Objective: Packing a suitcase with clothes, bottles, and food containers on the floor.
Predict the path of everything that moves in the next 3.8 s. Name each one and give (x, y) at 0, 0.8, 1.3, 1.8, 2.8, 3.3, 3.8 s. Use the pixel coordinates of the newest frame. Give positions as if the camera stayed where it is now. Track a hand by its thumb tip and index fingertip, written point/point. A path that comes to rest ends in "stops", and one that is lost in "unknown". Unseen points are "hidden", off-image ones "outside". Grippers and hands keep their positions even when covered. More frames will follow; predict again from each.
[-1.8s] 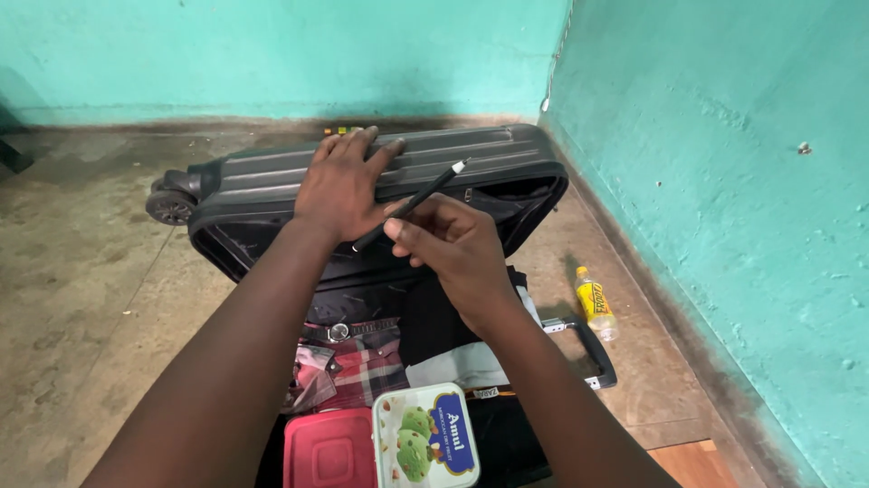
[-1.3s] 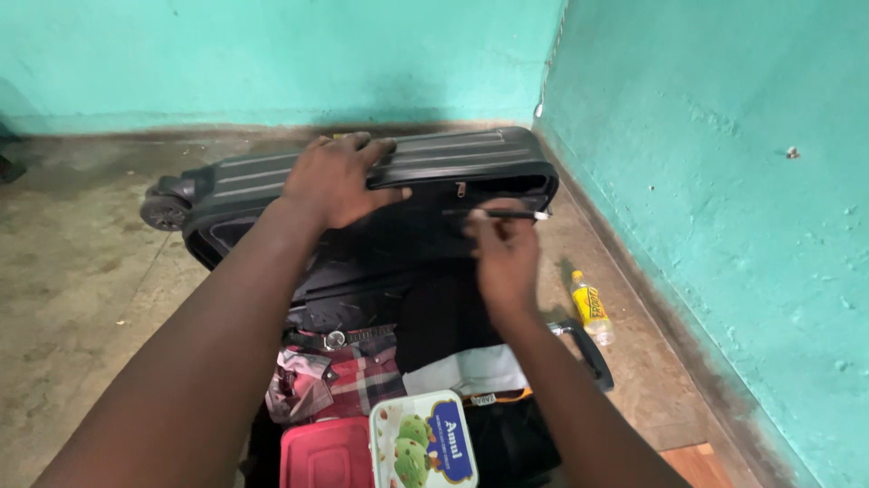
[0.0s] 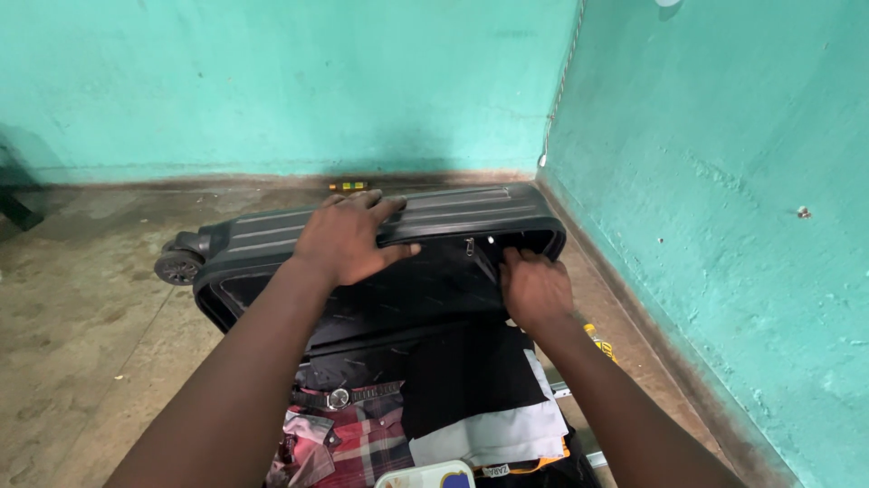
black hard-shell wheeled suitcase: (394, 352) (396, 348) (402, 349) (406, 352) (392, 320) (394, 311) (399, 309)
black pen with white tip: (494, 248) hidden hidden (563, 249) stops
left hand: (415, 252)/(398, 198) (413, 258)/(400, 201) (414, 256)/(400, 196) (413, 245)/(402, 187) (393, 228)/(398, 173) (405, 212)/(402, 155) (373, 173)/(383, 145)
right hand: (504, 267)/(512, 260) (492, 396)/(497, 383) unknown

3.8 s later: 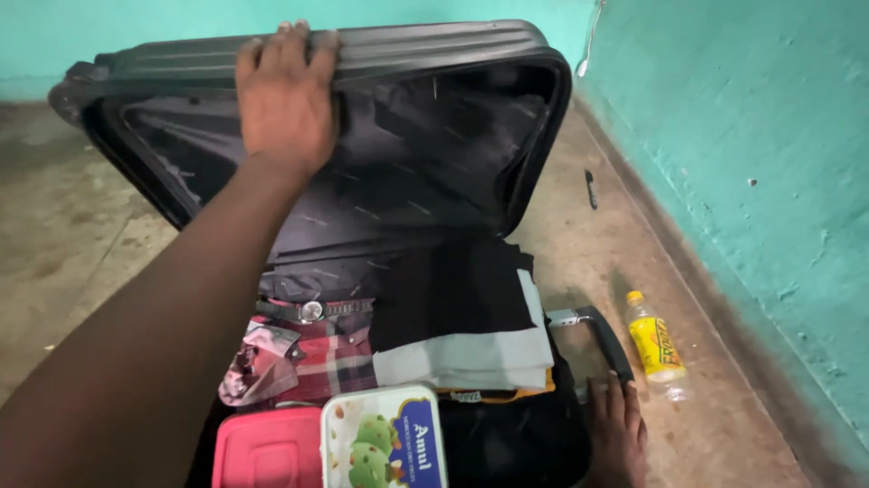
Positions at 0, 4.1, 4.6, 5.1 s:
black hard-shell wheeled suitcase: (360, 264) (384, 271) (380, 294) (367, 349)
black pen with white tip: (591, 188) (569, 363) (543, 435) outside
left hand: (316, 75)/(327, 32) (334, 170)/(343, 136) (321, 201)/(346, 132) (324, 217)/(362, 130)
right hand: (591, 412)/(597, 375) (501, 396)/(509, 381) unknown

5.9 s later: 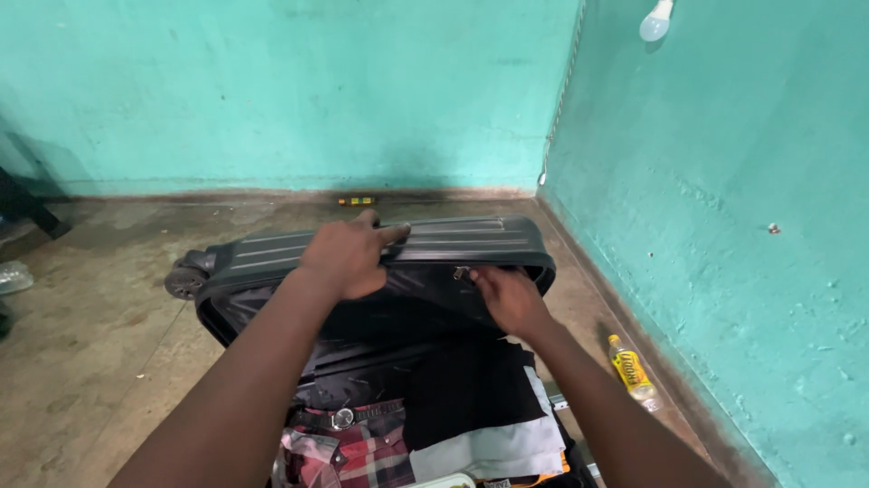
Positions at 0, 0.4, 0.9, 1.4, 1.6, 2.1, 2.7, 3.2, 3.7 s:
black hard-shell wheeled suitcase: (396, 363) (394, 358) (401, 353) (404, 355) (412, 354) (411, 353) (406, 351) (395, 353) (398, 355)
left hand: (376, 267)/(406, 228) (378, 265)/(405, 226) (387, 270)/(409, 223) (398, 272)/(408, 221) (422, 272)/(411, 220) (418, 271)/(413, 222) (419, 257)/(421, 218) (534, 249)/(542, 226) (552, 268)/(550, 247)
right hand: (482, 278)/(479, 273) (468, 284)/(468, 279) (466, 276)/(460, 271) (464, 268)/(478, 267) (474, 261)/(483, 263) (507, 261)/(506, 260) (544, 259)/(544, 260) (545, 263)/(542, 264) (543, 279)/(545, 284)

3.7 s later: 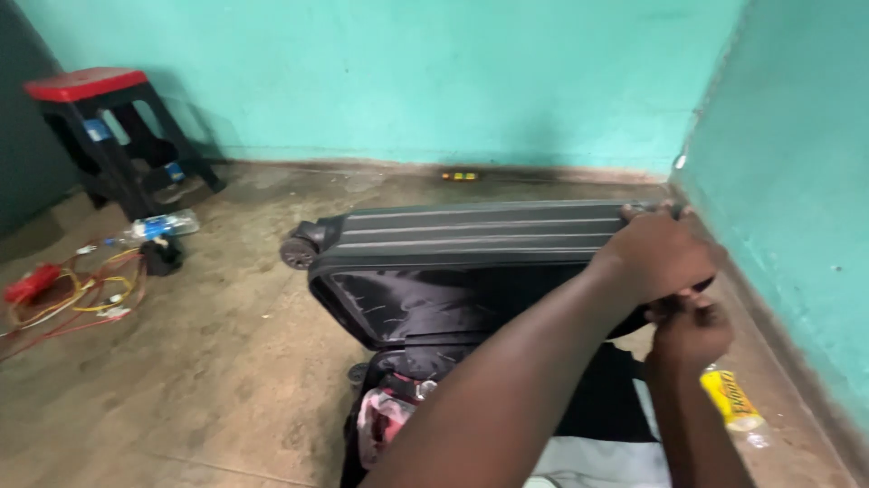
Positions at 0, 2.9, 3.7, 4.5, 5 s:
left hand: (702, 280)/(704, 253) (396, 397)/(385, 376) (481, 428)/(476, 397) (506, 450)/(493, 406) (505, 450)/(498, 403)
right hand: (683, 290)/(686, 296) outside/(494, 478) (522, 470)/(542, 426) (531, 431)/(544, 416) (752, 422)/(801, 412)

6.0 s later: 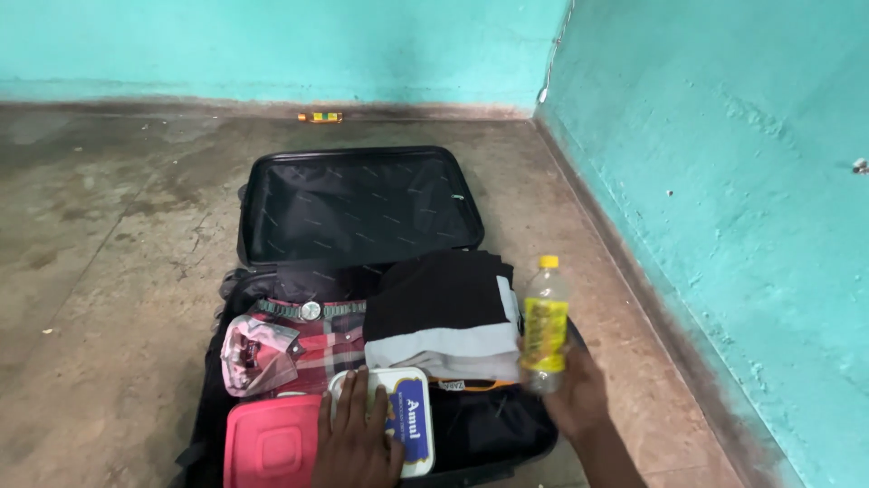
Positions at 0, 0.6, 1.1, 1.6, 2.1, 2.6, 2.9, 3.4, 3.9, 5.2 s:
Frooti bottle with yellow label: (546, 327) (460, 454) (459, 414) (429, 427) (469, 422) (477, 439) (481, 438) (483, 446) (473, 339) (473, 339)
left hand: (392, 437)/(377, 387) (388, 432)/(375, 386) (398, 430)/(376, 384) (396, 428)/(377, 384) (395, 428)/(376, 384) (394, 433)/(376, 386) (397, 434)/(379, 390) (403, 430)/(387, 394) (401, 465)/(422, 427) (338, 475)/(350, 445)
right hand: (565, 350)/(544, 322) (500, 438)/(474, 412) (475, 434)/(471, 379) (452, 389)/(472, 343) (508, 402)/(518, 383) (505, 432)/(478, 414) (456, 446)/(448, 421) (442, 463)/(449, 439) (436, 484)/(454, 438) (543, 457)/(542, 425)

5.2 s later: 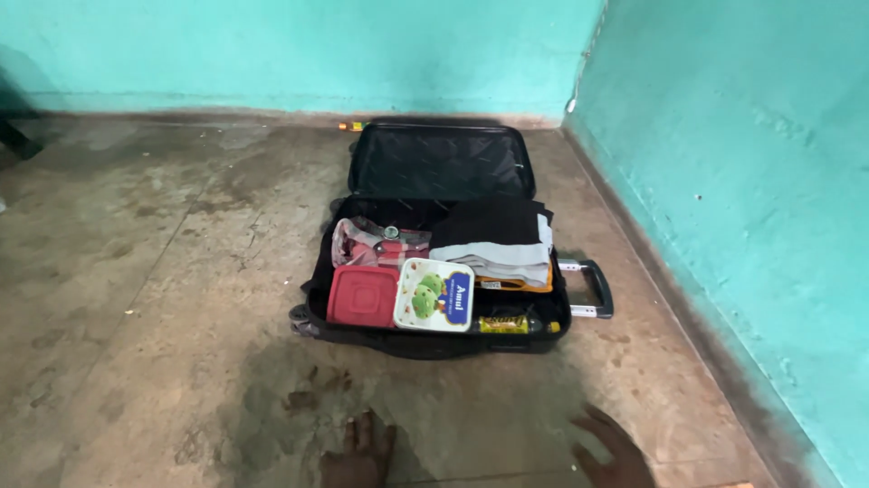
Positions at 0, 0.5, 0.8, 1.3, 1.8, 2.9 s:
left hand: (383, 454)/(393, 428) (392, 471)/(393, 434) (391, 463)/(398, 447) (386, 479)/(391, 444) outside/(396, 445) (339, 364)/(307, 347)

